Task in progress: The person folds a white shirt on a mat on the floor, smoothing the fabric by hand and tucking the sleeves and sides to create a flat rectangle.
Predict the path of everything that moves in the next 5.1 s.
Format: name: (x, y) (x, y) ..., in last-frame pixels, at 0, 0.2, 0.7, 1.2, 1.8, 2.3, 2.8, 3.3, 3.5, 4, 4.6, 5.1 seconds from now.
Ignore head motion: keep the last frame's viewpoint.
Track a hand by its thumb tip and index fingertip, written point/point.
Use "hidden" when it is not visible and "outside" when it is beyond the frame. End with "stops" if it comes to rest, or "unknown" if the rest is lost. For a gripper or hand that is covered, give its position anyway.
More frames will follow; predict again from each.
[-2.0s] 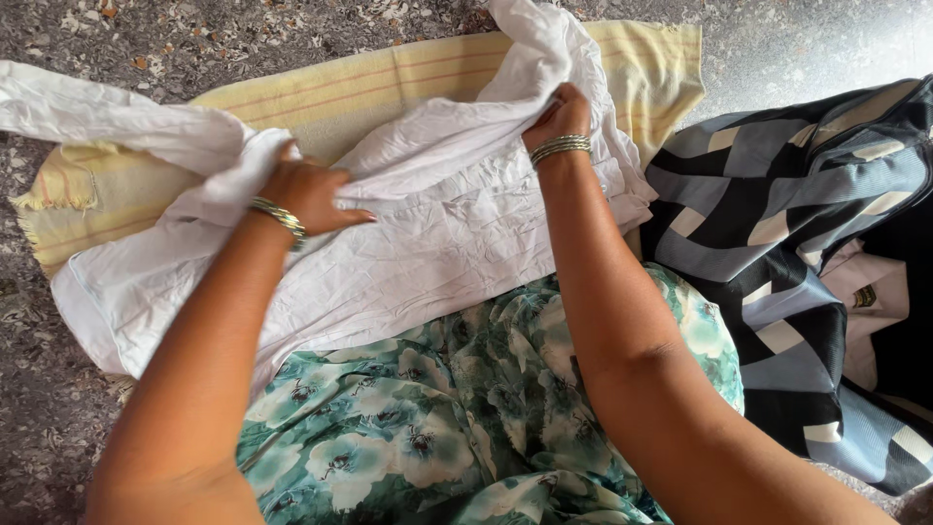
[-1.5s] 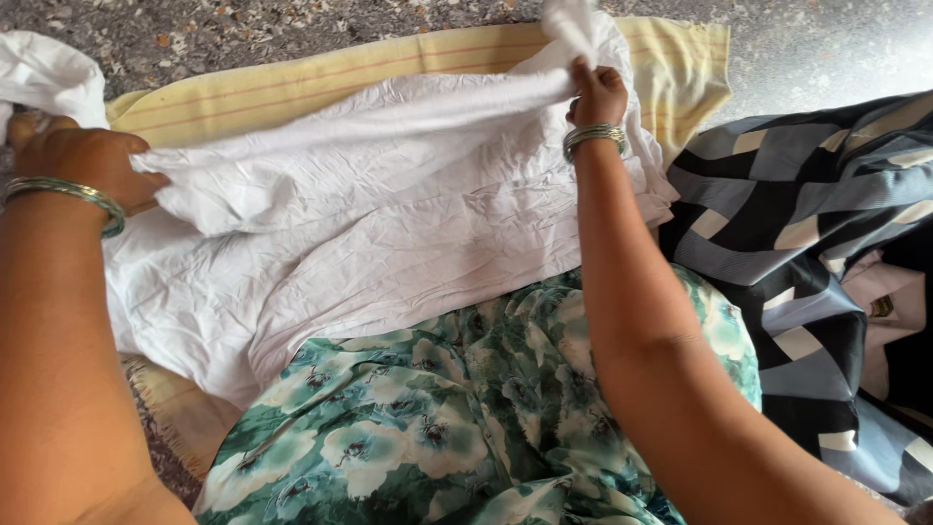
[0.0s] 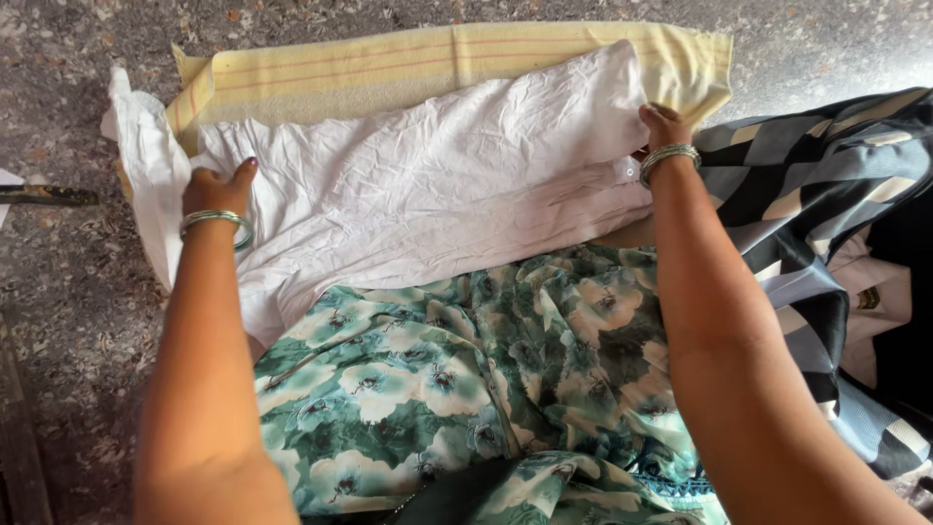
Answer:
white shirt: (401, 197) (393, 190) (387, 194) (377, 189) (391, 178) (398, 176) (393, 197) (425, 209) (433, 199) (428, 210) (412, 210) (408, 217)
left hand: (251, 167)/(219, 184) (238, 161)/(214, 187) (202, 143)/(194, 174) (124, 166)/(133, 178) (403, 150)/(363, 114) (264, 159)/(211, 154) (408, 194)/(375, 162) (263, 217)/(192, 240) (206, 258)/(161, 281) (246, 191)/(251, 170) (365, 222)/(377, 210) (284, 220)/(272, 212)
right hand: (640, 111)/(655, 104) (640, 123)/(639, 116) (557, 101)/(578, 60) (533, 94)/(558, 51) (466, 141)/(481, 98) (563, 91)/(591, 60) (455, 187)/(461, 143) (486, 214)/(514, 166) (468, 246)/(490, 198) (493, 187)/(462, 187) (421, 260)/(408, 223) (486, 220)/(494, 195)

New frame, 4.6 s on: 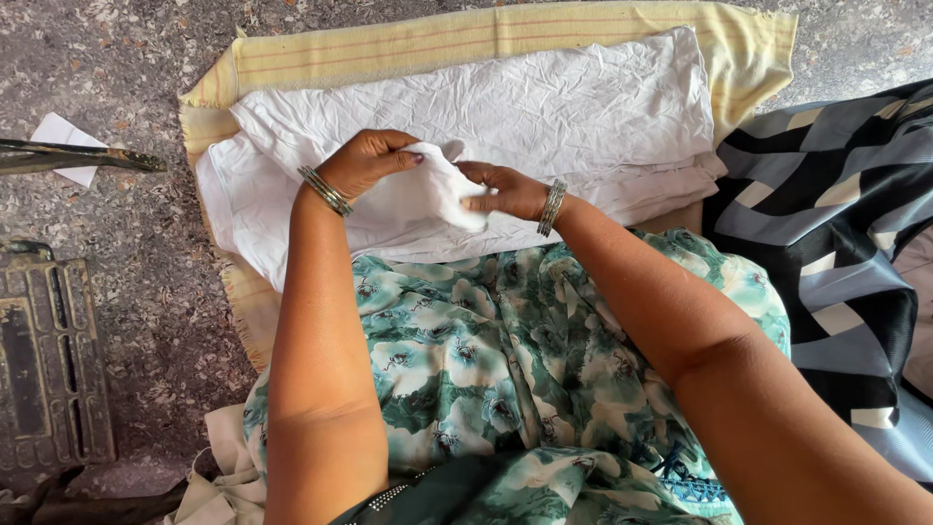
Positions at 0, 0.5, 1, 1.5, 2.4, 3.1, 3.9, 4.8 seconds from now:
white shirt: (459, 153) (456, 162) (449, 156) (444, 157) (436, 161) (428, 158) (441, 156) (433, 154)
left hand: (416, 161)/(427, 152) (345, 167)/(335, 160) (314, 184)/(291, 152) (421, 154)/(409, 118) (390, 151)/(377, 137) (437, 141)/(408, 99) (345, 134)/(296, 124) (409, 117)/(361, 95)
right hand: (466, 202)/(455, 170) (529, 160)/(538, 137) (601, 83)/(629, 26) (617, 92)/(637, 65) (624, 73)/(671, 54) (561, 52)/(597, 7) (556, 89)/(596, 51) (550, 83)/(593, 45)

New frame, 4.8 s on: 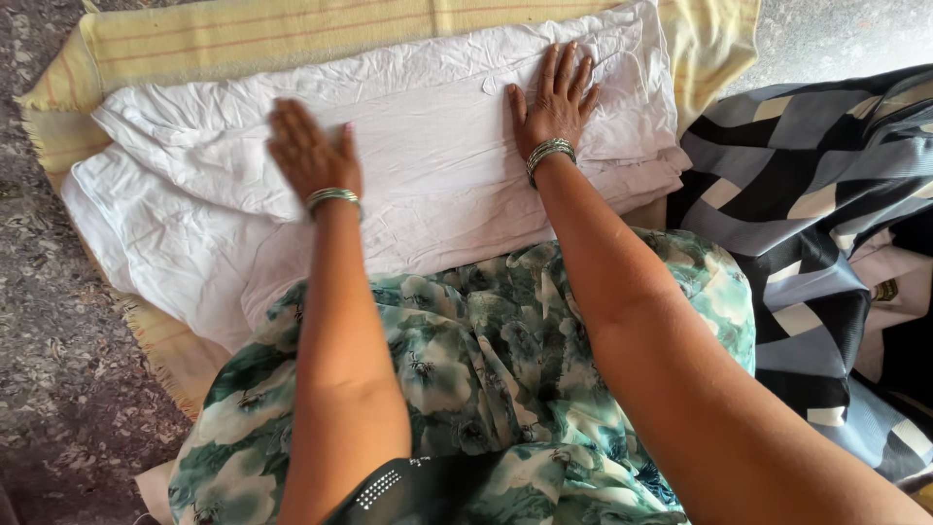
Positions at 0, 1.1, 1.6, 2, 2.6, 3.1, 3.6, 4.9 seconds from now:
white shirt: (382, 168) (407, 177) (381, 163) (398, 157) (374, 163) (374, 158) (370, 161) (336, 188)
left hand: (350, 124)/(288, 98) (290, 168)/(229, 166) (440, 146)/(416, 104) (414, 148)/(373, 118) (499, 189)/(473, 146) (499, 188)/(472, 145) (497, 186)/(470, 145) (419, 161)/(424, 136)
right hand: (512, 86)/(557, 43) (513, 96)/(559, 54) (470, 119)/(492, 68) (546, 108)/(578, 68) (614, 115)/(651, 109) (609, 117)/(650, 94) (602, 122)/(644, 102) (450, 215)/(439, 153)

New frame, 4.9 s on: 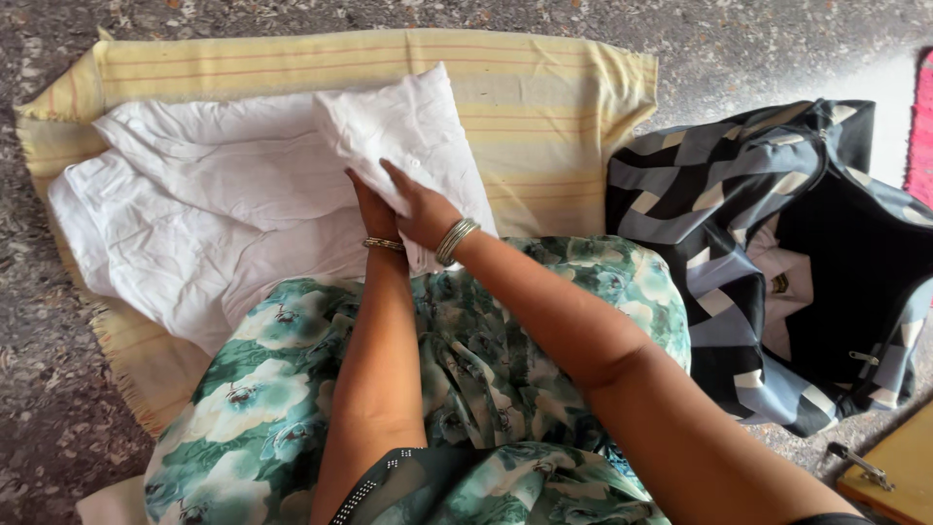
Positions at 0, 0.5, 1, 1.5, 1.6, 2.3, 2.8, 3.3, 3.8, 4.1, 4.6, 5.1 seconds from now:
white shirt: (284, 190) (300, 189) (303, 179) (280, 179) (266, 181) (239, 193) (248, 179) (252, 185) (253, 179) (257, 177) (252, 177) (248, 179)
left hand: (370, 162)/(374, 142) (369, 144)/(388, 136) (431, 104)/(412, 105) (396, 116)/(373, 102) (376, 126)/(347, 103) (339, 172)/(326, 163) (305, 177)/(283, 163) (270, 108)/(261, 97) (279, 91)/(269, 109) (239, 94)/(237, 92) (249, 74)/(217, 78) (212, 99)/(212, 98)
right hand: (403, 216)/(389, 155) (503, 140)/(505, 104) (508, 125)/(503, 93) (465, 146)/(480, 97) (433, 155)/(446, 97) (434, 170)/(441, 125) (400, 204)/(399, 146) (404, 236)/(387, 170) (399, 231)/(383, 171) (400, 228)/(385, 170) stops

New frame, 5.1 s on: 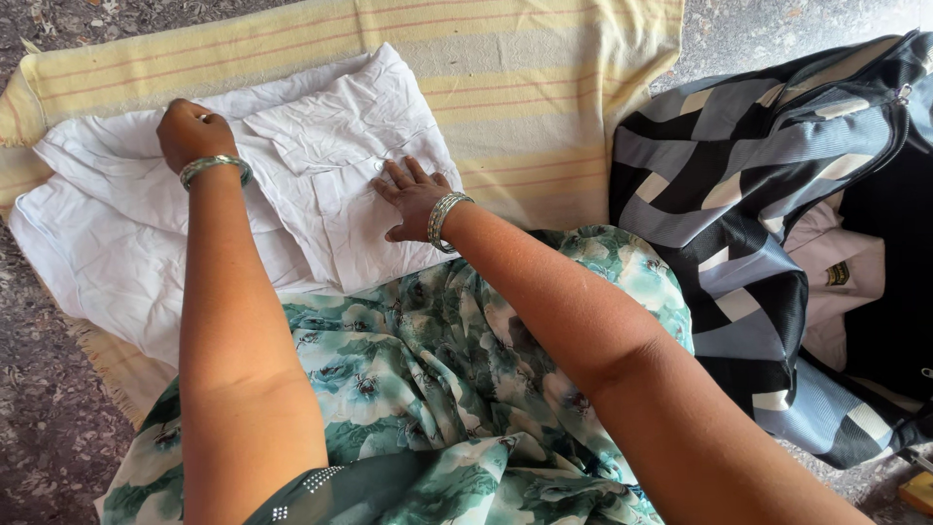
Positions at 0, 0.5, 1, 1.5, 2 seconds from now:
left hand: (209, 120)/(210, 118) (199, 103)/(194, 78) (227, 102)/(218, 95) (350, 204)/(328, 177) (318, 171)/(300, 161)
right hand: (391, 242)/(375, 181) (387, 241)/(371, 179) (384, 241)/(368, 180) (381, 238)/(367, 183) (372, 222)/(363, 172)

